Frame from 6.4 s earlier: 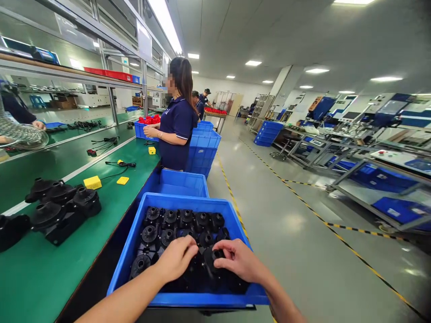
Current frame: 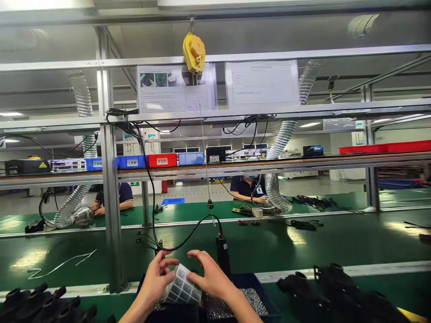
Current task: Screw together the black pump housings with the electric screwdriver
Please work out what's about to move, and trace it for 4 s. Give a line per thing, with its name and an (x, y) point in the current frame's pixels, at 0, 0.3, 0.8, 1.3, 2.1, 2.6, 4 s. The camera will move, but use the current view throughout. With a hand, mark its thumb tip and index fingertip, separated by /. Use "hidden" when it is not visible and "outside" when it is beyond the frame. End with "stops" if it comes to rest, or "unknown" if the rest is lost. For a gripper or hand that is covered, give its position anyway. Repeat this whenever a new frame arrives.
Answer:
left hand: (178, 275)/(174, 255) (184, 273)/(177, 257) (178, 268)/(173, 258) (178, 266)/(172, 258) (179, 273)/(176, 264) unknown
right hand: (192, 277)/(188, 256) (189, 284)/(188, 269) (187, 271)/(185, 269) (187, 266)/(186, 267) (298, 301)/(288, 269) outside outside

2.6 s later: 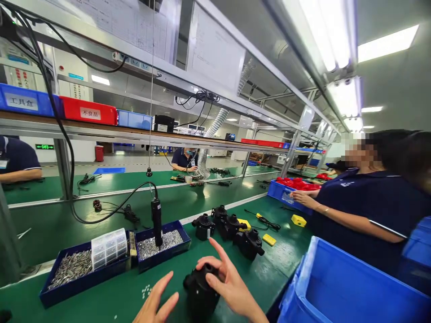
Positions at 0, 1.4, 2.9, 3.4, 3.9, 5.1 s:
black pump housing: (201, 292) (169, 318) hidden (330, 282) stops
right hand: (208, 269)/(209, 238) outside unknown

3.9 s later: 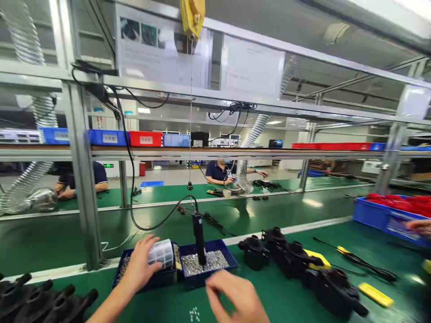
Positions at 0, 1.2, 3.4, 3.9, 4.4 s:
black pump housing: (255, 252) (255, 252) (258, 257) (260, 269) outside
left hand: (157, 261)/(160, 238) (161, 243)/(155, 239) unknown

